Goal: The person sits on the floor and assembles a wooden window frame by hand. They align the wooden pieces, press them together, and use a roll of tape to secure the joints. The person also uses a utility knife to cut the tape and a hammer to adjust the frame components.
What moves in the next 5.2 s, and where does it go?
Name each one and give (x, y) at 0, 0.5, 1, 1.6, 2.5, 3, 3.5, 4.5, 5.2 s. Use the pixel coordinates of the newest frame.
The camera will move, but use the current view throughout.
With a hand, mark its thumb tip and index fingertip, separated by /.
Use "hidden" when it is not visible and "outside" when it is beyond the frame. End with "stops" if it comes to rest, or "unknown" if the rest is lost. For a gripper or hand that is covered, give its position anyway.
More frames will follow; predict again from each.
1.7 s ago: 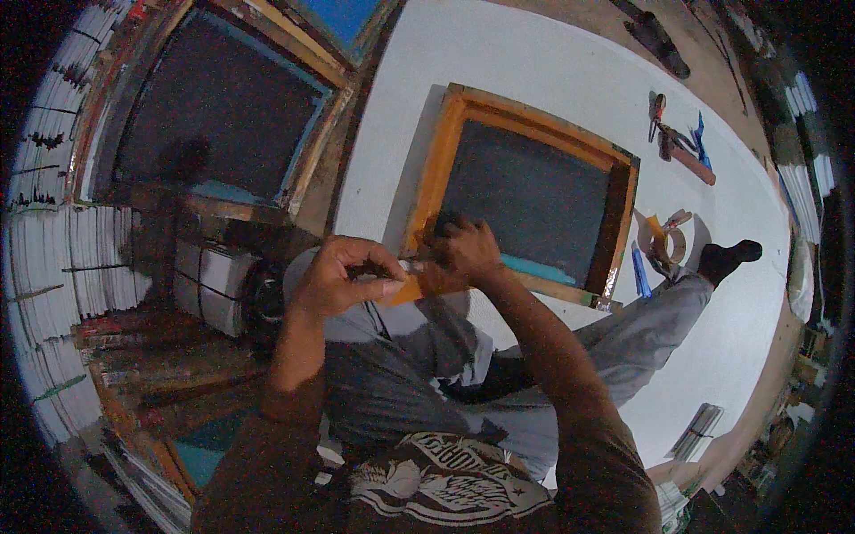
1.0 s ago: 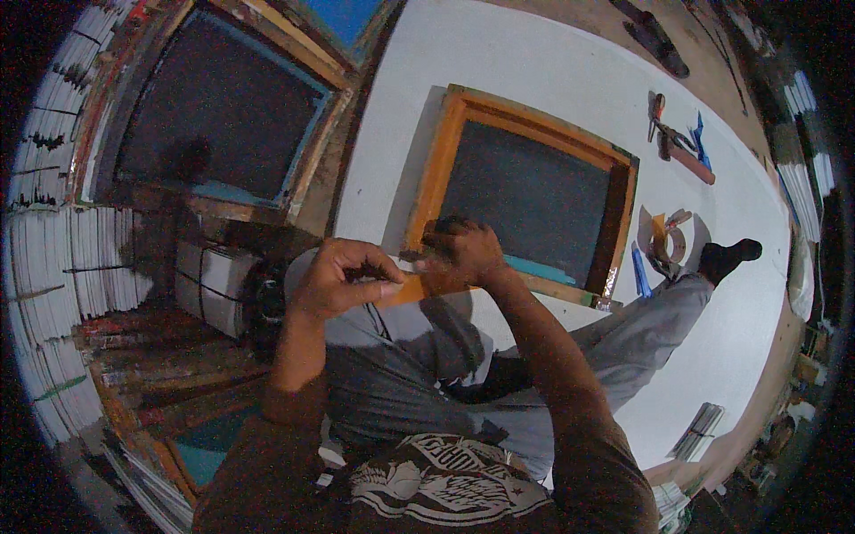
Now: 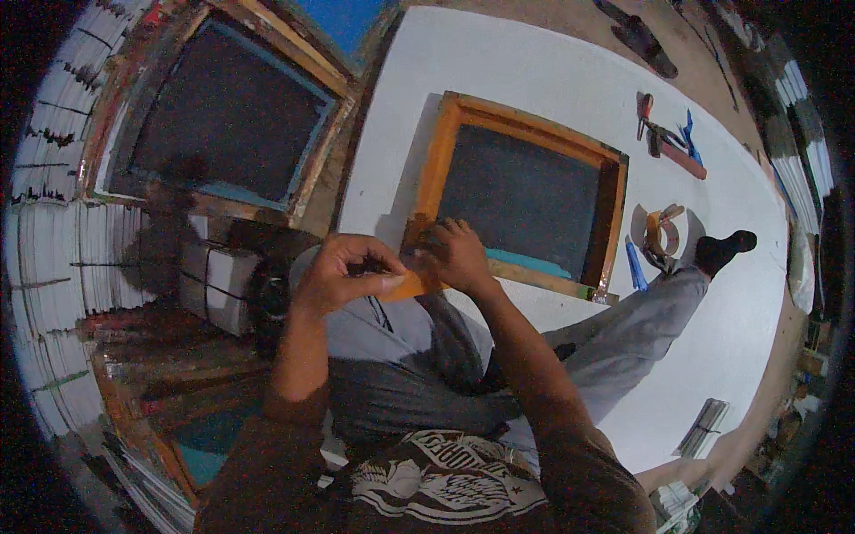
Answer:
strip of brown packing tape: (409, 284) (413, 276) (488, 274) (516, 243) (519, 236) (511, 241) (513, 250) (513, 248) (505, 256)
left hand: (393, 281)/(396, 269) (389, 280)/(384, 261) (384, 237)/(380, 208) (410, 214)/(400, 190) (416, 206)/(410, 205) (412, 210)/(406, 197) (415, 227)/(415, 220) (414, 222)/(414, 222) (408, 238)/(410, 234)
right hand: (417, 260)/(423, 232) (449, 301)/(451, 285) (560, 310)/(564, 302) (613, 276)/(613, 276) (612, 266)/(612, 264) (606, 273)/(607, 271) (600, 280)/(599, 273) (603, 275)/(600, 271) (593, 284)/(592, 279)

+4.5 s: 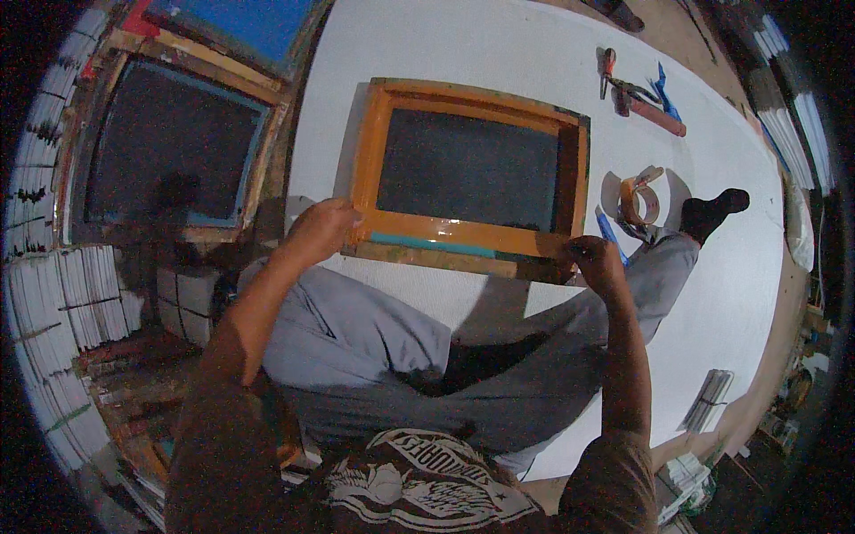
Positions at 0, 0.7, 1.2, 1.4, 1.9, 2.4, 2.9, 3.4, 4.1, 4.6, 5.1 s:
left hand: (354, 222)/(357, 221) (352, 239)/(355, 234) (354, 239)/(355, 235) (358, 238)/(356, 234) (362, 239)/(359, 237) (366, 237)/(363, 236) (371, 236)/(367, 236) (373, 238)/(370, 236) (371, 236)/(368, 234) (365, 233)/(364, 228) (407, 272)/(415, 238)
right hand: (574, 252)/(570, 248) (566, 262)/(564, 257) (562, 265)/(558, 257) (564, 263)/(561, 260) (563, 262)/(562, 259) (564, 263)/(563, 258) (562, 263)/(564, 259) (560, 262)/(562, 259) (558, 257)/(562, 255) (562, 258)/(567, 256) (526, 287)/(530, 254)

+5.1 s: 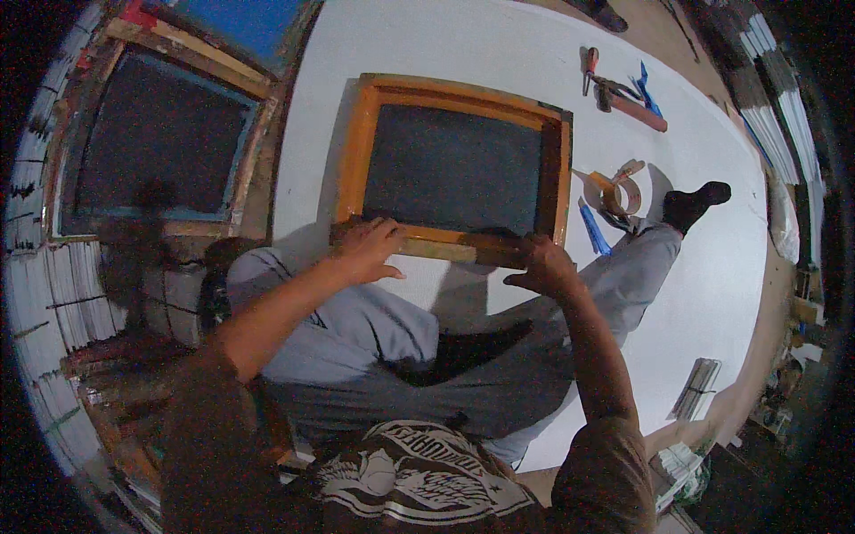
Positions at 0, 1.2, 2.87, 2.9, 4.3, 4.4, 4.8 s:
strip of brown packing tape: (454, 239) (437, 234) (450, 236) (452, 236) (450, 238) (450, 238) (440, 235)
left hand: (394, 265)/(401, 231) (354, 207)/(342, 218) (360, 200)/(346, 214) (358, 201)/(344, 214) (350, 180)/(344, 189) (348, 182)/(343, 189) (355, 185)/(342, 183)
right hand: (511, 277)/(515, 244) (435, 263)/(435, 229) (384, 244)/(385, 223) (391, 245)/(393, 225) (367, 258)/(357, 219) (358, 256)/(351, 218) (452, 268)/(441, 228)

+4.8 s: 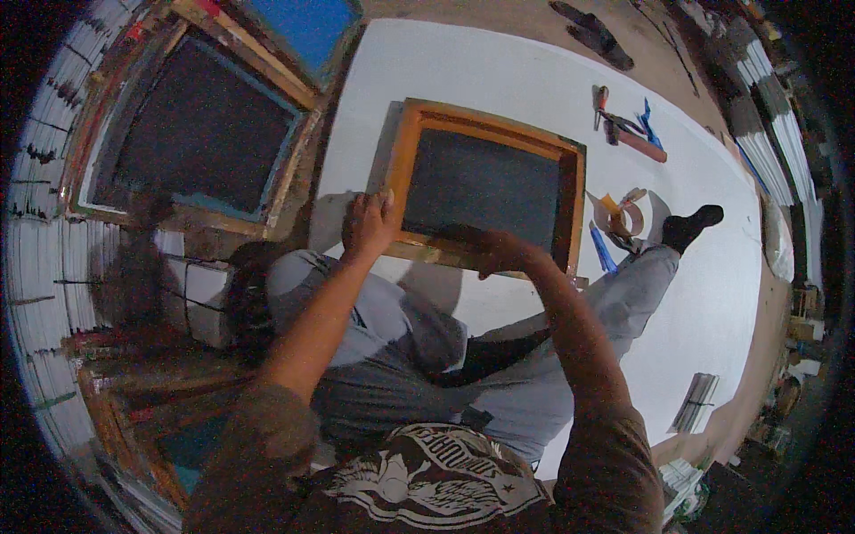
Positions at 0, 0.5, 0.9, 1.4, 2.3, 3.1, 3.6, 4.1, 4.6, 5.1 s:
left hand: (396, 199)/(381, 198) (425, 269)/(415, 239) (422, 265)/(407, 240) (428, 264)/(410, 232) (405, 246)/(402, 238) (415, 241)/(400, 223) (387, 216)/(380, 223) (392, 218)/(381, 222) (395, 223)/(380, 221) (390, 219)/(369, 209)
right hand: (481, 280)/(471, 245) (534, 280)/(532, 258) (538, 277)/(537, 263) (536, 274)/(533, 262) (427, 264)/(434, 242) (520, 282)/(530, 253) (422, 261)/(433, 236) (394, 253)/(392, 233) (417, 264)/(421, 239) (519, 293)/(528, 253)

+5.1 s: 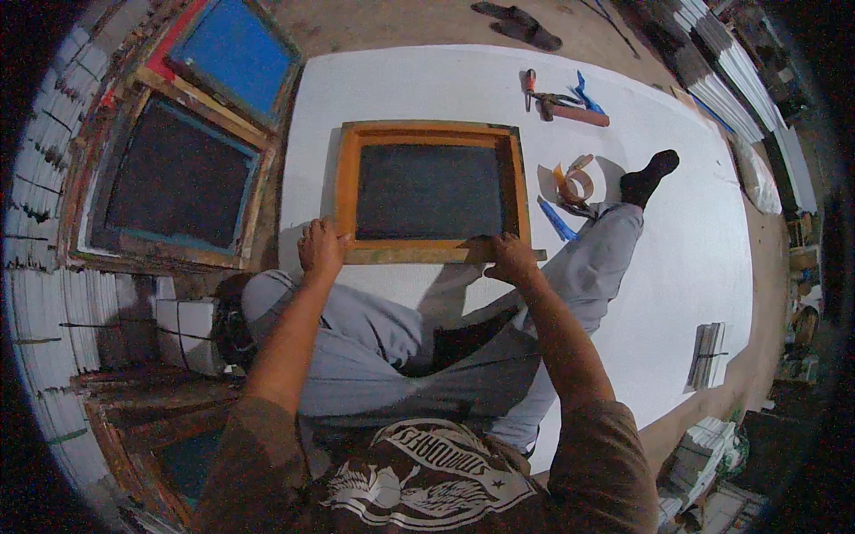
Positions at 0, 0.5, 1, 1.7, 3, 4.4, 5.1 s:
roll of brown packing tape: (576, 186) (576, 186) (571, 186) (561, 183) (454, 251) (548, 226) (564, 227)
left hand: (346, 235)/(327, 230) (374, 272)/(357, 248) (373, 275)/(353, 251) (388, 270)/(371, 242) (426, 215)/(410, 216) (380, 220)/(369, 224) (362, 217)/(353, 227)
right hand: (480, 279)/(481, 240) (490, 268)/(495, 241) (556, 183)/(572, 171) (559, 177)/(558, 176) (440, 265)/(459, 235) (535, 245)/(541, 216) (548, 244)/(558, 212)

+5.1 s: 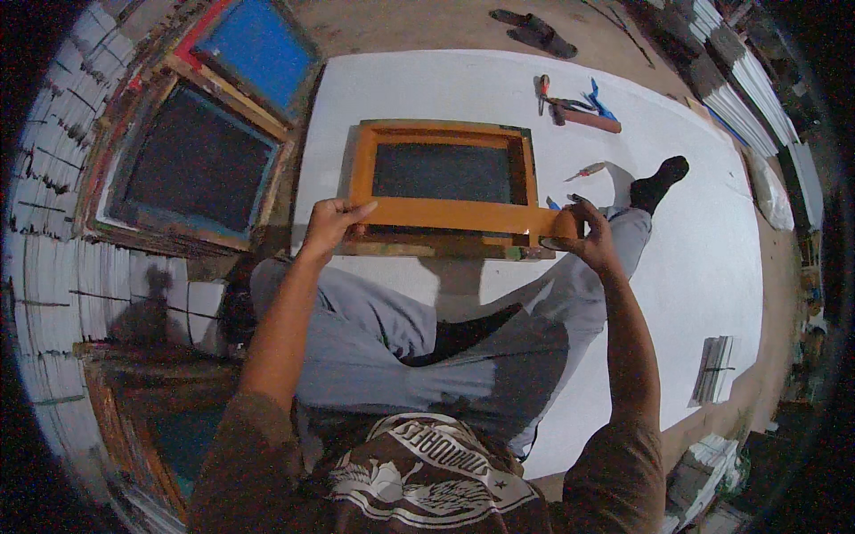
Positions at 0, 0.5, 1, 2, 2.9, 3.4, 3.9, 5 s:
roll of brown packing tape: (569, 224) (571, 229) (574, 242) (572, 251) stops
blue utility knife: (554, 207) (554, 207) (554, 207) (554, 207) (554, 207) (554, 207) (558, 209) (545, 254)
left hand: (373, 206)/(364, 216) (355, 203)/(351, 209) (349, 218)/(343, 223) (361, 235)/(352, 240) (366, 243)/(352, 250) stops
right hand: (554, 242)/(565, 212) (562, 243)/(572, 211) (566, 259)/(573, 226) (565, 257)/(565, 238) (557, 259)/(558, 240) (540, 269)/(539, 236) (564, 221)/(565, 219) (545, 268)/(542, 250)

